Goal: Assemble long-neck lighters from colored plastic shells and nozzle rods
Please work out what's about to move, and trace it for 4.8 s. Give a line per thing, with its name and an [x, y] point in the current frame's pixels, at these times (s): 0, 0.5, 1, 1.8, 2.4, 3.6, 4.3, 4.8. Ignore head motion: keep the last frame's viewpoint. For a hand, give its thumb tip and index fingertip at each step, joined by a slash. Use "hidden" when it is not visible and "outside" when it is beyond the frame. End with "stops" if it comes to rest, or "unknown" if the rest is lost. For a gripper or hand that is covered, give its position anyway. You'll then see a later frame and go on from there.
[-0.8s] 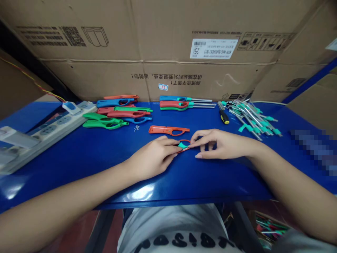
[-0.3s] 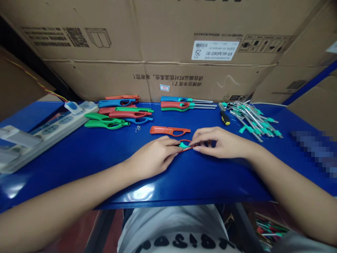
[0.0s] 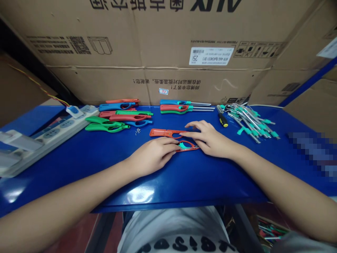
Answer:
orange lighter shell half: [168, 133] [185, 132] [183, 135] [185, 133] [179, 141] [177, 146] [178, 142] [179, 133]
orange lighter body with green trigger and nozzle rod: [179, 148] [178, 147] [178, 147] [178, 147] [179, 148] [177, 149] [178, 145] [179, 135]
left hand: [175, 152]/[183, 151] [171, 143]/[176, 137] [172, 142]/[179, 129] [173, 143]/[178, 127] [175, 150]/[177, 141] [170, 154]/[169, 149] [173, 148]/[172, 142] [170, 140]/[170, 135]
right hand: [195, 138]/[181, 136] [196, 138]/[196, 137] [192, 130]/[194, 131] [194, 129]/[195, 127] [189, 143]/[183, 135] [187, 152]/[183, 143] [190, 147]/[192, 145] [195, 138]/[194, 134]

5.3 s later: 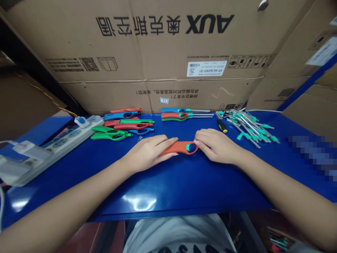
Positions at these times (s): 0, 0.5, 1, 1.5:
left hand: [175, 155]/[177, 140] [180, 159]/[177, 152] [174, 150]/[173, 146] [176, 153]/[174, 151]
right hand: [194, 144]/[195, 146] [194, 154]/[187, 149] [190, 145]/[188, 143] [190, 149]/[189, 146]

